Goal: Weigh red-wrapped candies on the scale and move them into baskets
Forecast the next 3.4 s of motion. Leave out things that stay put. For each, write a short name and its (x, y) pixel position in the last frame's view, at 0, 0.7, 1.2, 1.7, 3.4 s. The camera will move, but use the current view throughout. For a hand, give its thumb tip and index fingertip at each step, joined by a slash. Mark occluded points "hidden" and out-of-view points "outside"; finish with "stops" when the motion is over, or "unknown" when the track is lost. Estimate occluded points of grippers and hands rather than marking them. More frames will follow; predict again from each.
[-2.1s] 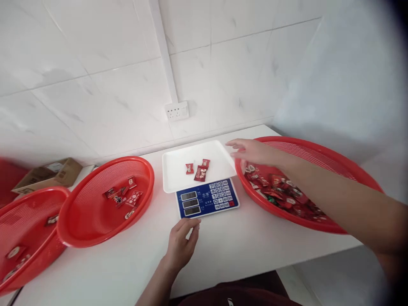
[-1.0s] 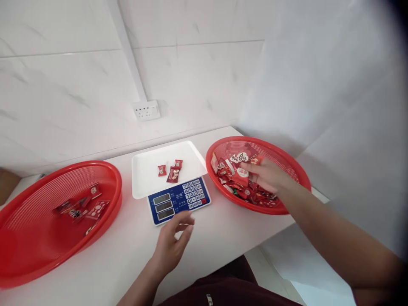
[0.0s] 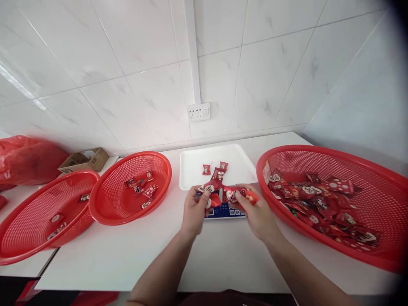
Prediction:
handful of red candies: (223, 196) (215, 175) (220, 173) (219, 174) (210, 175)
left hand: (210, 189)/(207, 190) (199, 172)/(199, 162) (208, 166)/(213, 159) (194, 196)/(197, 192) (206, 235)/(211, 231)
right hand: (235, 190)/(235, 186) (225, 169)/(226, 158) (234, 180)/(229, 171) (242, 238)/(235, 236) (199, 167)/(199, 165)

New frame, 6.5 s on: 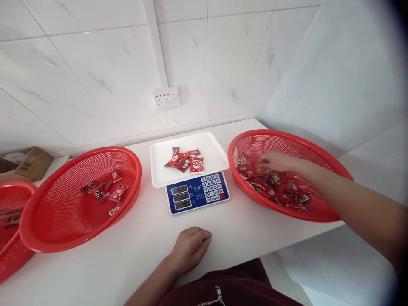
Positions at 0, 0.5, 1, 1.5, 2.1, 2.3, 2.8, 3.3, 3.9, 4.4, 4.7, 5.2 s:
red plastic basket: (81, 198) (81, 198) (81, 198) (81, 198) (81, 198) (81, 198) (81, 198) (81, 198) (81, 198) (84, 183) (76, 173) (79, 176)
orange-red wrapped candy: hidden (200, 157) (184, 159) stops
left hand: (208, 241)/(214, 239) (208, 242)/(214, 239) (210, 247)/(215, 244) (198, 229)/(201, 224) (188, 179)/(182, 159) (185, 178)/(183, 164) (186, 182)/(183, 174) (190, 178)/(185, 167) (167, 186)/(160, 172) (115, 202)/(117, 191) (83, 203)/(80, 194) (59, 212)/(42, 206)
right hand: (260, 160)/(267, 164) (204, 152)/(204, 156) (220, 227)/(212, 221) (208, 222)/(203, 220) stops

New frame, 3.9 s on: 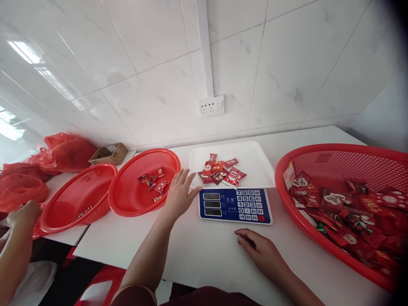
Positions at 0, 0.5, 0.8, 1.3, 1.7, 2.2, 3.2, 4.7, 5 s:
red plastic basket: (144, 182) (143, 171) (139, 163) (141, 165) (141, 165) (141, 165) (141, 165) (100, 184) (80, 201)
red plastic basket: (78, 198) (78, 198) (78, 198) (78, 198) (78, 198) (73, 201) (86, 238) (147, 187) (147, 187)
left hand: (199, 187)/(195, 174) (159, 190)/(161, 182) (140, 184)/(139, 178) (127, 187)/(120, 180) (125, 186)/(118, 179) (121, 186)/(109, 179) (126, 195)/(132, 180) (136, 187)/(121, 186) (129, 186)/(114, 189)

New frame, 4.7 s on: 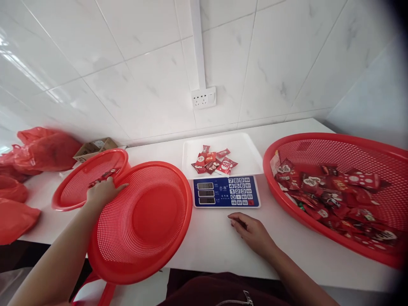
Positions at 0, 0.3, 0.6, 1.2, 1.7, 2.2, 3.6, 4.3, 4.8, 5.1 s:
red plastic basket: (91, 178) (68, 198) (63, 201) (58, 203) stops
handful of red candies: (214, 162) (214, 162) (214, 162) (214, 162) (214, 162) (193, 160) (147, 181) stops
orange-red wrapped candy: (211, 156) (211, 156) (211, 156) (211, 156) (211, 156) hidden (209, 160) (219, 144) (163, 160) (146, 167)
small red candy: hidden hidden hidden (201, 159) (177, 172) (150, 185) stops
left hand: (129, 182)/(113, 182) (121, 181)/(105, 186) (119, 174)/(104, 171) (199, 172)/(210, 165) (168, 165)/(172, 163) (206, 218)/(213, 214) (207, 214)/(213, 213) (207, 214)/(213, 213) (203, 207)/(208, 205) (203, 208)/(208, 206)
right hand: (232, 221)/(227, 219) (232, 221)/(227, 219) (232, 220)/(227, 219) (228, 173)/(223, 168) (222, 170)/(220, 160) (191, 161)/(190, 146) (201, 162)/(201, 156) (213, 143)/(213, 141) (152, 156)/(157, 147) (196, 162)/(192, 154)

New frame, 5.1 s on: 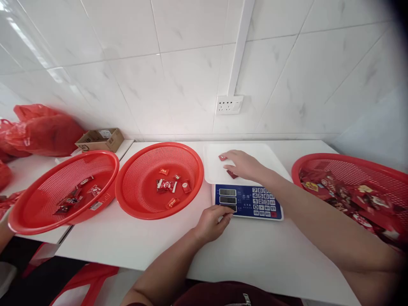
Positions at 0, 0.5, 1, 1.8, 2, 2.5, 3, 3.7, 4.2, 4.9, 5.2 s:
pair of dark red candies: (228, 167) (228, 164) (221, 157) (168, 162) stops
red and yellow snack packet: hidden hidden hidden hidden hidden hidden (339, 209) (255, 222) (228, 171) (218, 161) (218, 161)
red and white snack packet: hidden hidden hidden hidden hidden hidden outside (291, 223) (280, 224) (255, 235) (262, 230)
left hand: (231, 215)/(235, 213) (230, 214)/(235, 213) (229, 208)/(231, 208) (188, 175)/(194, 175) (192, 168)/(193, 166) (247, 203)/(239, 203) (325, 231)/(308, 211) (279, 213)/(270, 209) (241, 162)/(233, 159) (254, 231)/(253, 231) (269, 229)/(260, 221)
right hand: (223, 165)/(218, 157) (231, 170)/(221, 155) (215, 161)/(211, 162) (348, 219)/(325, 198) (378, 226)/(363, 201) (379, 216)/(357, 192) (405, 210)/(392, 177) (282, 222)/(270, 200) (281, 222)/(266, 217) (257, 232)/(251, 237) (268, 228)/(266, 237)

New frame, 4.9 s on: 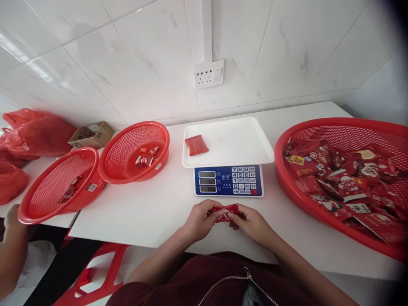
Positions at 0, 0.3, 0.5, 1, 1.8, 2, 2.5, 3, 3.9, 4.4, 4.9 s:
red and yellow snack packet: (196, 145) (196, 145) (196, 145) (196, 145) (195, 148) (197, 149) (205, 146) (207, 143) stops
red and white snack packet: (227, 213) (231, 209) (229, 207) (233, 156) (225, 152) (225, 152) (224, 150) (223, 148) (227, 145) stops
left hand: (223, 211)/(225, 210) (233, 209)/(231, 201) (229, 204)/(226, 205) (219, 198)/(227, 201) (237, 230)/(239, 216) (239, 235)/(240, 219) (237, 231)/(239, 219) (236, 229)/(239, 221) (237, 220)/(243, 219) (167, 143)/(176, 137) (187, 148)/(189, 145)
right hand: (226, 212)/(223, 215) (234, 208)/(235, 216) (232, 205)/(234, 217) (238, 165)/(236, 167) (196, 161)/(198, 163) (201, 157)/(199, 157) (209, 145)/(203, 142) (225, 154)/(220, 152) (318, 172)/(302, 155) unknown

